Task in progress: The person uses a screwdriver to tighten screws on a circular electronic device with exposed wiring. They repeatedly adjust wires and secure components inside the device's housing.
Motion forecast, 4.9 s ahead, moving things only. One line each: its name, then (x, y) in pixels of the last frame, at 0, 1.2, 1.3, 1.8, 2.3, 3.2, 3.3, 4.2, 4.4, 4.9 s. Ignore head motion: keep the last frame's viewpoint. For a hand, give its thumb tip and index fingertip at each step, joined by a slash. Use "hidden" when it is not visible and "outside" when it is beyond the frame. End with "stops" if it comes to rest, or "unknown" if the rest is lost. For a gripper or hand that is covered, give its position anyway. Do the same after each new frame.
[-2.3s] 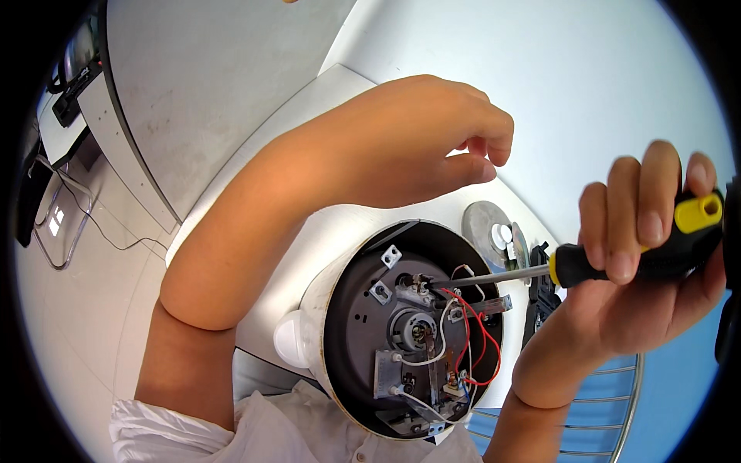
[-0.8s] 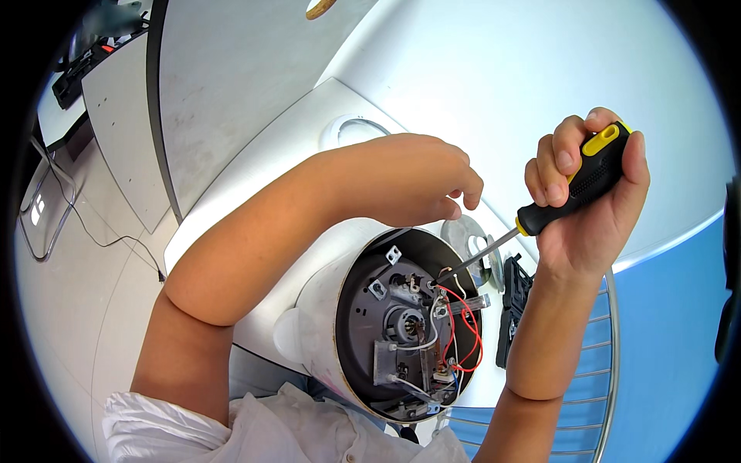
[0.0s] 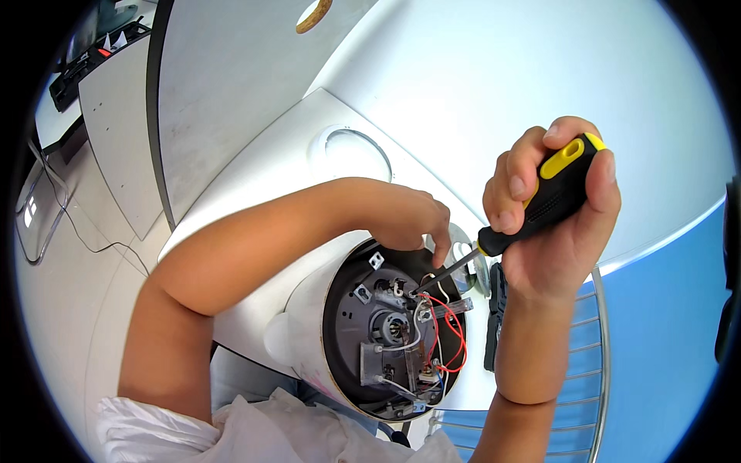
black and yellow screwdriver: (519, 222) (551, 231) (558, 235) (552, 251) (537, 236) (541, 236) (540, 234) (522, 237) (503, 246) (504, 257)
left hand: (417, 251)/(432, 268) (416, 285)/(419, 286) (416, 285)/(419, 288) (410, 283)/(411, 284) (404, 288)/(402, 283) (416, 286)/(417, 284) (416, 286)/(417, 282) (416, 287)/(418, 282) (417, 290)/(419, 282) (429, 284)/(441, 282)
right hand: (613, 148)/(555, 137) (644, 180)/(608, 161) (652, 189)/(622, 165) (649, 223)/(620, 200) (623, 200)/(598, 183) (630, 197)/(601, 177) (636, 194)/(603, 169) (661, 183)/(594, 134) (664, 203)/(585, 142) (641, 265)/(605, 154)

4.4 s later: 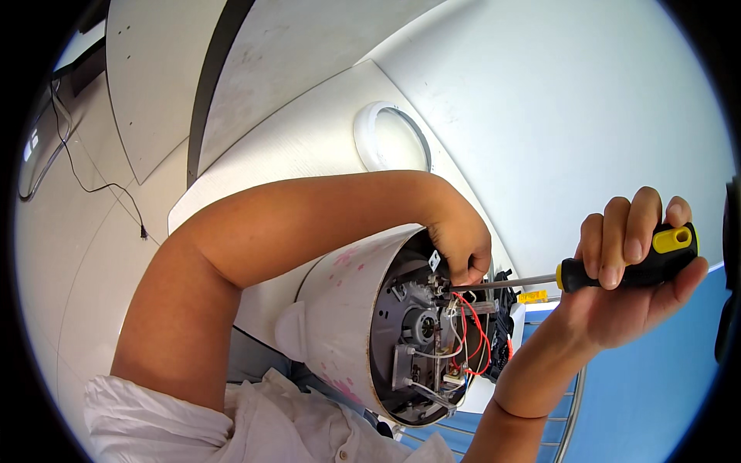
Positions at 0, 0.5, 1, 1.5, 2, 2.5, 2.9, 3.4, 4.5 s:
black and yellow screwdriver: (588, 273) (589, 284) (626, 276) (612, 273) (617, 275) (610, 266) (620, 259) (621, 228) (620, 257)
left hand: (449, 290)/(450, 282) (467, 287)/(473, 286) (617, 286)/(586, 261) (623, 278)/(593, 248) (632, 299)/(597, 246) (620, 288)/(590, 255) (601, 283)/(581, 227) (595, 277)/(568, 218) (629, 305)/(598, 225)
right hand: (702, 270)/(675, 214) (683, 310)/(680, 225) (685, 272)/(664, 227) (685, 273)/(671, 191) (679, 276)/(666, 192) (668, 267)/(656, 194) (670, 277)/(665, 199) (666, 253)/(653, 161) (653, 254)/(644, 173)

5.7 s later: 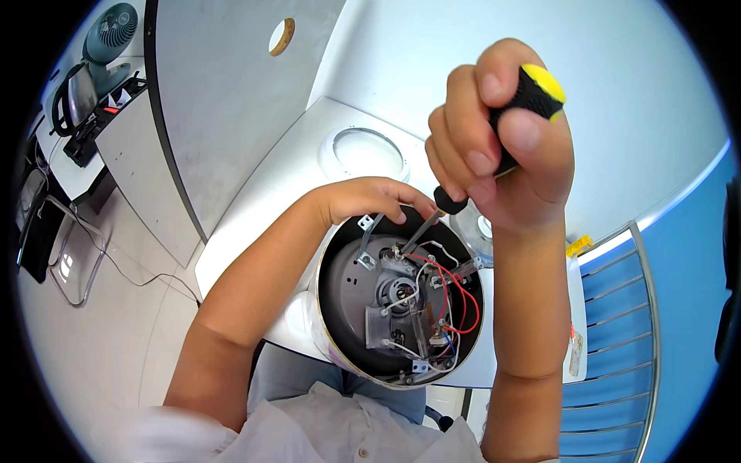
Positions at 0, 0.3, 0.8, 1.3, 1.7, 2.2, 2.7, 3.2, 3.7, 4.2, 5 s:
black and yellow screwdriver: (486, 162) (481, 173) (469, 163) (468, 159) (481, 157) (615, 137) (606, 311) (601, 296) (605, 303) (601, 309) (587, 292)
round electric cooker with exposed wiring: (396, 295) (396, 298) (396, 296) (396, 295) (403, 294) (398, 294) (391, 296) (381, 296) (391, 266) (370, 268) (372, 271)
left hand: (398, 220)/(428, 220) (384, 215)/(412, 227) (385, 214)/(424, 202) (385, 212)/(392, 223) (392, 211)/(398, 221) (381, 213)/(388, 222) (333, 188)/(351, 178) (334, 365)/(284, 265) (319, 279)/(316, 212) (300, 163)/(311, 168) (344, 196)/(347, 196)
right hand: (522, 128)/(489, 92) (516, 73)/(486, 63) (490, 93)/(453, 50) (479, 64)/(453, 49) (478, 81)/(480, 59) (696, 109)/(663, 59) (663, 313)/(661, 273) (653, 316)/(655, 281) (654, 324)/(658, 292) (653, 320)/(652, 305) (653, 298)/(645, 269)

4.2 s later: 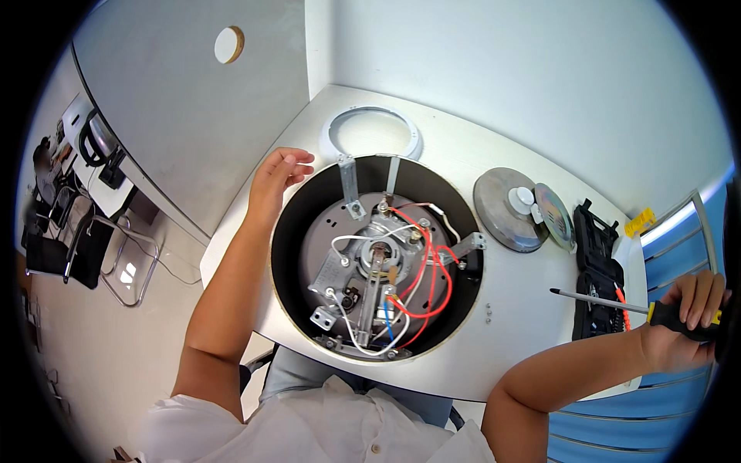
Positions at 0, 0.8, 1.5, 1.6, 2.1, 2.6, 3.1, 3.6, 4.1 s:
black and yellow screwdriver: (658, 314) (637, 290) (644, 291) (645, 289) (645, 282) (642, 279) (634, 276) (643, 279) (657, 271)
round electric cooker with exposed wiring: (377, 257) (380, 260) (378, 261) (379, 261) (390, 264) (392, 264) (374, 262) (363, 263) (359, 260)
left hand: (288, 155)/(304, 158) (331, 181)/(337, 180) (331, 180)/(338, 179) (333, 181)/(340, 180) (335, 182)/(342, 181) (337, 185)/(342, 183) (328, 181)/(335, 180) (325, 176)/(328, 180) (319, 177)/(327, 187)

